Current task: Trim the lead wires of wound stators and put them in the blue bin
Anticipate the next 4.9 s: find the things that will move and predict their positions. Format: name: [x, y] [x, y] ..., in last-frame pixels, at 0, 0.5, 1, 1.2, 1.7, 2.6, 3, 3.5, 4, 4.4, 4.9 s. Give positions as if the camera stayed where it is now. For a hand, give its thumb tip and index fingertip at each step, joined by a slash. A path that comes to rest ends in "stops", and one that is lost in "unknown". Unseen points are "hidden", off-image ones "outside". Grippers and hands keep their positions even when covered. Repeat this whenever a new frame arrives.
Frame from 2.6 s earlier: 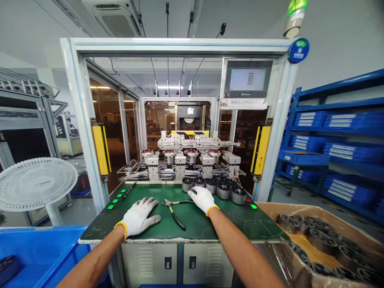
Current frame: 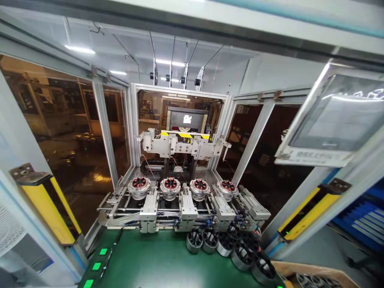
green-handled wire cutters: hidden hidden outside [166, 285] stops

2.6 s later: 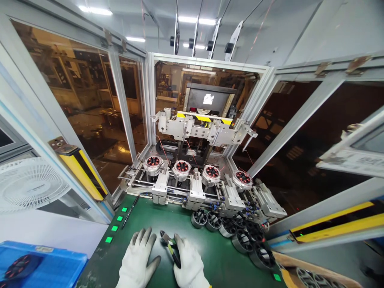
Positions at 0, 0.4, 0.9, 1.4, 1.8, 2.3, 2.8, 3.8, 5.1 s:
green-handled wire cutters: [172, 247] [171, 247] [171, 246] [171, 247] [171, 247] [170, 247] [171, 247] [143, 214] [137, 224]
left hand: [153, 256]/[156, 237] [152, 252]/[156, 236] [152, 252]/[156, 236] [152, 252]/[156, 236] [152, 252]/[156, 236] [152, 251]/[155, 236] [152, 252]/[156, 236] [143, 262]/[147, 243] [136, 238]/[136, 224]
right hand: [183, 261]/[177, 236] [183, 261]/[177, 236] [182, 261]/[176, 236] [182, 261]/[177, 237] [182, 263]/[177, 236] [183, 262]/[177, 236] [182, 261]/[176, 236] [138, 233]/[139, 216] [136, 244]/[132, 222]

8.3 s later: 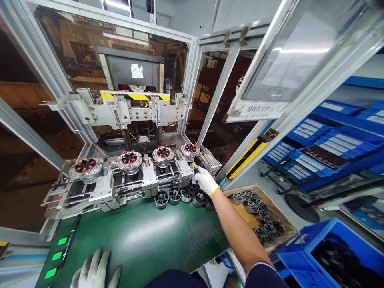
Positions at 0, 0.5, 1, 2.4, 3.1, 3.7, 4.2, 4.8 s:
green-handled wire cutters: [195, 167] [175, 222] [165, 239] stops
copper-wound stator: [85, 166] [85, 166] [85, 166] [63, 163] [83, 249] stops
copper-wound stator: [129, 158] [129, 158] [129, 158] [129, 158] [129, 158] [130, 159] [132, 162] [118, 195]
right hand: [194, 177]/[189, 169] [187, 231]/[179, 211] [166, 217]/[156, 198] [63, 195]/[41, 164] [138, 187]/[131, 169] [132, 166]/[125, 141] [135, 172]/[124, 146] [123, 204]/[105, 178]

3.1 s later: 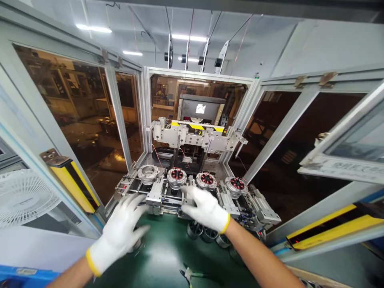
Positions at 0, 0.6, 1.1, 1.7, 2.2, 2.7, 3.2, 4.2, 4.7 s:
copper-wound stator: [176, 174] [177, 176] [177, 180] [168, 205] [150, 236] [154, 233] stops
copper-wound stator: [206, 179] [206, 179] [206, 179] [206, 179] [206, 179] [206, 179] [207, 185] [124, 265] [134, 267]
left hand: [148, 221]/[150, 207] [173, 184]/[175, 173] [172, 188]/[178, 166] [166, 211]/[174, 194] [147, 244]/[153, 228] [202, 197]/[205, 179] [202, 194]/[208, 173] [123, 277]/[119, 279] unknown
right hand: [184, 205]/[181, 187] [180, 184]/[178, 160] [179, 190]/[176, 164] [171, 215]/[165, 188] [151, 255]/[147, 229] [215, 185]/[214, 169] [213, 195]/[206, 170] [193, 235]/[190, 210] [259, 204]/[256, 187]

